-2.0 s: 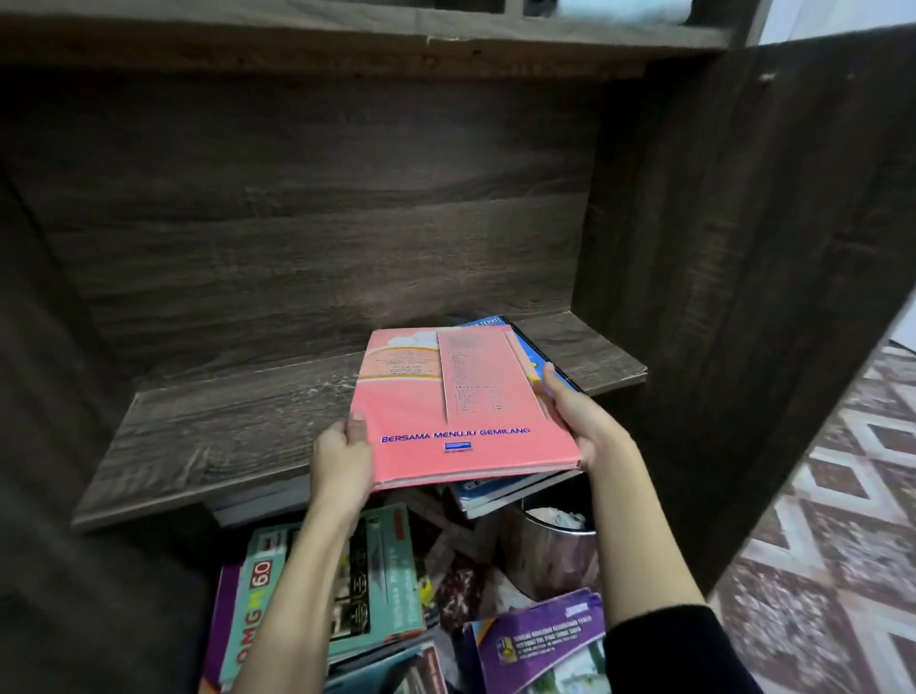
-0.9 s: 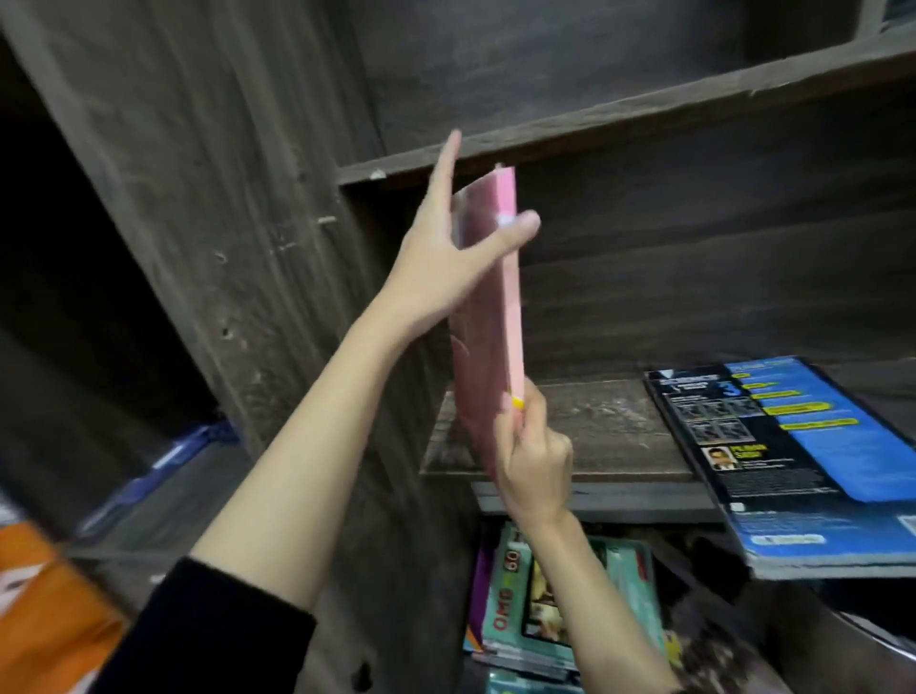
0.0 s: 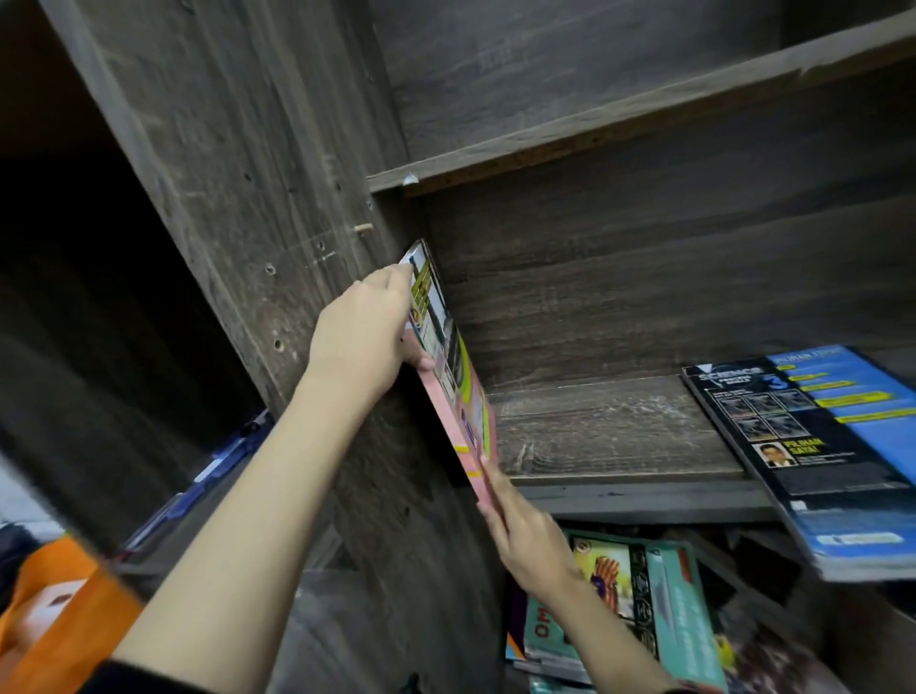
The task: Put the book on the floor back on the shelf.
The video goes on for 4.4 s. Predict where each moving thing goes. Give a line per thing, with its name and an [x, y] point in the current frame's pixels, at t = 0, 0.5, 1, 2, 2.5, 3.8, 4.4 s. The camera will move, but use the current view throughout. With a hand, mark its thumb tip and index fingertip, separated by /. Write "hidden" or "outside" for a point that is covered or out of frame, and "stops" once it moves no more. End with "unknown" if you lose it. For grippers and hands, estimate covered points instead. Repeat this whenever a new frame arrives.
salmon pink book: [452, 375] [463, 361] [467, 350] [496, 366] stops
black and blue Science book: [819, 444] [819, 444] [819, 444] [819, 444] [853, 450] [780, 374] [559, 323]
left hand: [426, 360]/[407, 264] [426, 332]/[394, 244] [411, 319]/[393, 245] [624, 403]/[622, 402] [784, 474]/[747, 500] [659, 426]/[661, 412] [487, 237]/[482, 225]
right hand: [477, 505]/[492, 444] [477, 483]/[483, 436] [479, 465]/[484, 429] [764, 410]/[789, 397] outside [867, 403]/[849, 367] [573, 387]/[599, 316]

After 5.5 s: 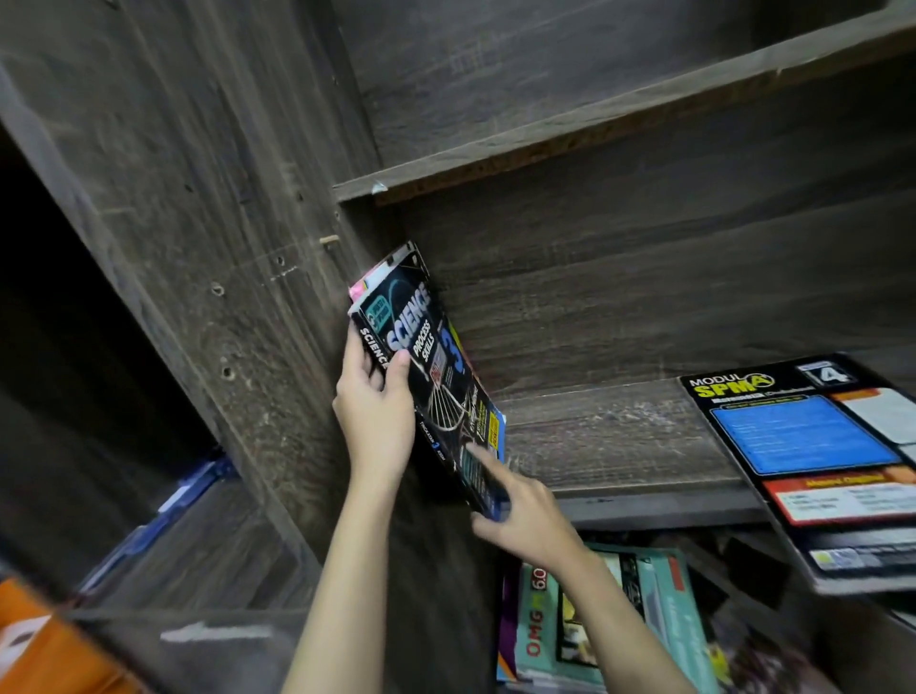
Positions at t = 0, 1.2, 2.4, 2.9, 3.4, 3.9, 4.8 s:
black and blue Science book: [432, 379] [442, 365] [464, 377] stops
black Modul SPM book: [823, 458] [823, 458] [838, 464] [847, 467] [827, 486] [779, 409] [457, 365]
left hand: [402, 352]/[364, 311] [422, 388]/[384, 363] [760, 508]/[759, 562] [792, 501]/[760, 523] [767, 518]/[768, 520] [706, 484]/[699, 467] [460, 305]/[419, 263]
right hand: [470, 512]/[464, 434] [483, 497]/[473, 431] outside outside outside/[901, 530] [886, 463]/[868, 414] [495, 471]/[489, 395]

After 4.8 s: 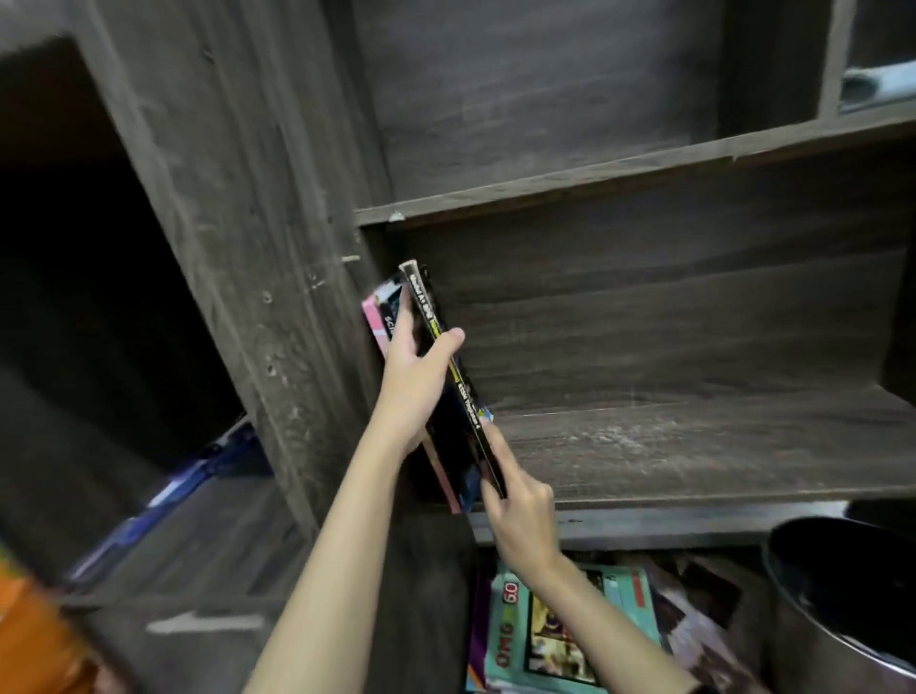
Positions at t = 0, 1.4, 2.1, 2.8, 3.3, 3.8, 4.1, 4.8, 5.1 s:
black Modul SPM book: [455, 379] [439, 377] [441, 370] [438, 360] [443, 384] stops
left hand: [467, 326]/[429, 286] [430, 391]/[404, 368] [427, 394]/[412, 370] [478, 452]/[470, 431] [662, 597]/[642, 577] outside outside outside outside
right hand: [484, 477]/[484, 407] [464, 519]/[459, 439] [463, 503]/[463, 428] [536, 503]/[540, 487] [723, 615]/[728, 601] outside outside outside outside

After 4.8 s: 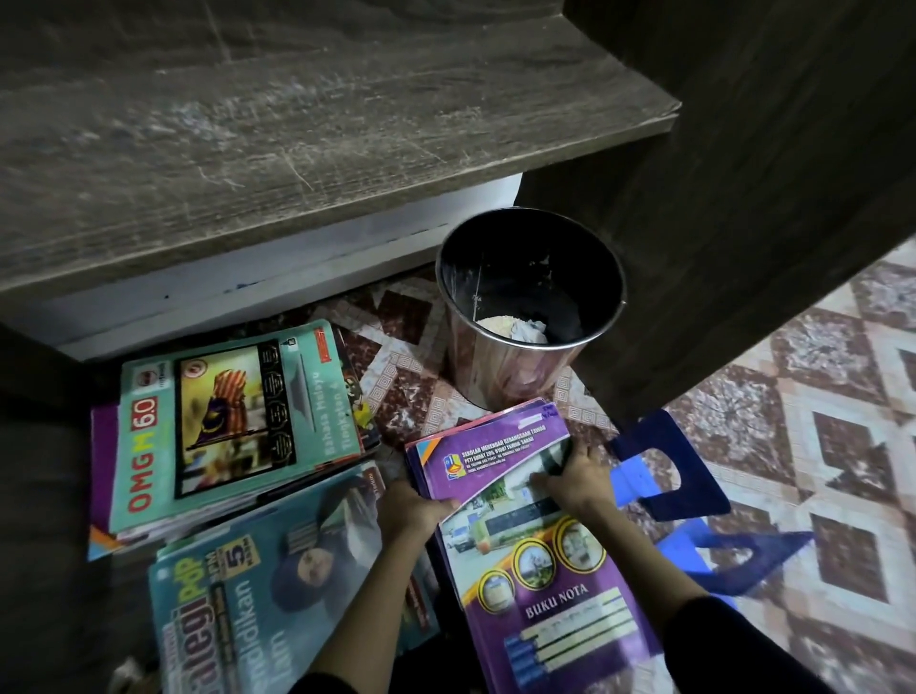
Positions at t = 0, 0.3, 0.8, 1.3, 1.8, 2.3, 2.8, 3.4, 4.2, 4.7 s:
purple Buku Nota notebook: [530, 551] [530, 560] [547, 566] [574, 578] [603, 451] [200, 111] [150, 191] [162, 222] hidden [550, 273]
pink Science book: hidden [461, 433] [496, 424] [552, 420] [601, 91] hidden hidden hidden outside [389, 89]
left hand: [464, 502]/[439, 505] [456, 501]/[407, 493] [510, 514]/[452, 481] [517, 526]/[491, 482] [464, 313]/[424, 235] [134, 298]/[213, 311] outside/[124, 309] outside/[88, 299] [36, 150]/[185, 205] [177, 134]/[268, 198]
right hand: [530, 473]/[571, 437] [520, 481]/[560, 445] [553, 455]/[576, 454] [608, 467]/[615, 474] [743, 224]/[706, 267] outside [259, 68]/[249, 40] [219, 104]/[286, 89] outside [491, 141]/[515, 150]

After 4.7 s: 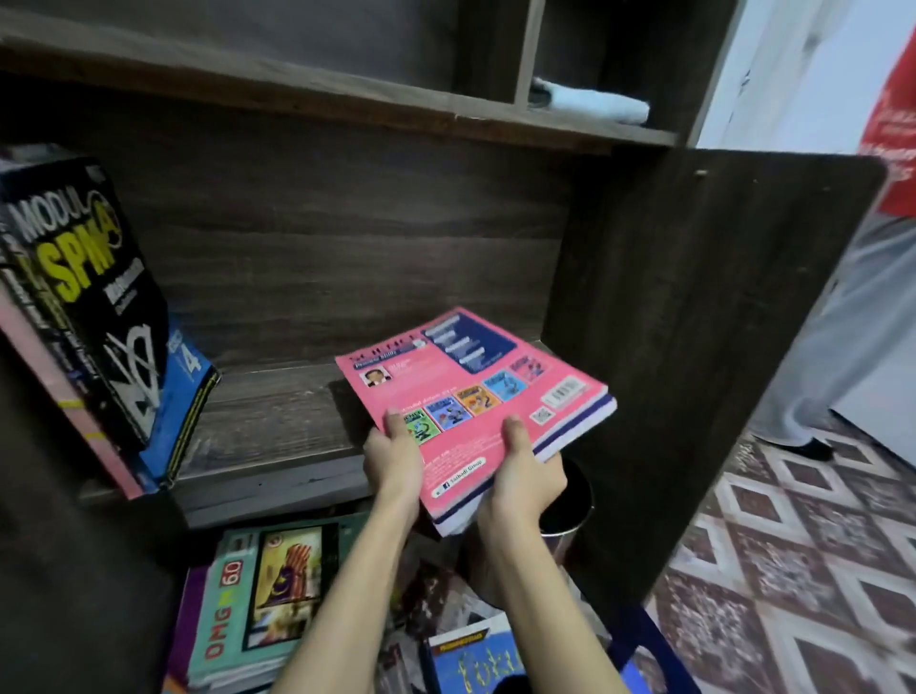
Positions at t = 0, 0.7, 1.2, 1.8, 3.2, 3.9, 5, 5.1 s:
purple Buku Nota notebook: [530, 469] [512, 463] [462, 483] stops
pink Science book: [469, 398] [452, 400] [449, 403] [444, 405] [98, 311] [57, 305] [100, 309] [99, 308]
navy Pengajian Am book: [551, 438] [530, 456] [494, 434] [455, 411] stops
left hand: [388, 407]/[409, 430] [411, 445]/[417, 438] [413, 449]/[423, 451] [397, 445]/[401, 445] [143, 188]/[17, 112] [61, 285]/outside [73, 314]/[33, 289] [75, 312]/[35, 289]
right hand: [506, 419]/[515, 422] [460, 432]/[474, 447] [513, 424]/[575, 439] [488, 396]/[517, 383] [197, 415]/[197, 320] [100, 457]/[121, 353] [159, 469]/[152, 382] [158, 471]/[153, 385]

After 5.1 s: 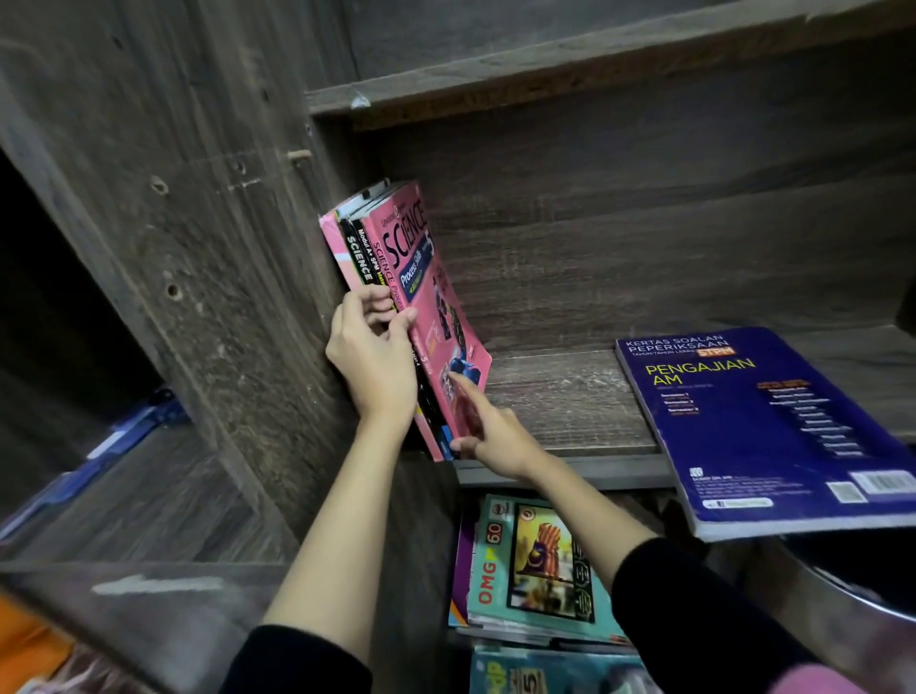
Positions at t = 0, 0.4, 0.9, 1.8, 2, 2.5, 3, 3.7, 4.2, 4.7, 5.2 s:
pink Science book: [431, 312] [433, 309] [461, 329] stops
navy Pengajian Am book: [756, 422] [756, 422] [738, 422] [737, 437] [724, 428] [684, 346] [501, 282] [424, 295] [434, 321] [437, 315] [438, 310]
left hand: [408, 313]/[387, 297] [427, 321]/[414, 306] [659, 455]/[656, 483] [652, 458]/[662, 473] [634, 454]/[642, 455] [592, 429]/[599, 426] [462, 193]/[408, 168] [438, 299]/[407, 271] [430, 305]/[390, 260] [421, 299]/[380, 263] [426, 298]/[388, 280]
right hand: [453, 443]/[448, 369] [517, 423]/[515, 404] [796, 434]/[870, 416] [814, 459]/[812, 470] [803, 459]/[792, 462] [762, 406]/[766, 364] [528, 385]/[546, 319] [442, 424]/[460, 344] [454, 466]/[447, 353] [462, 466]/[453, 361] [464, 446]/[456, 350]

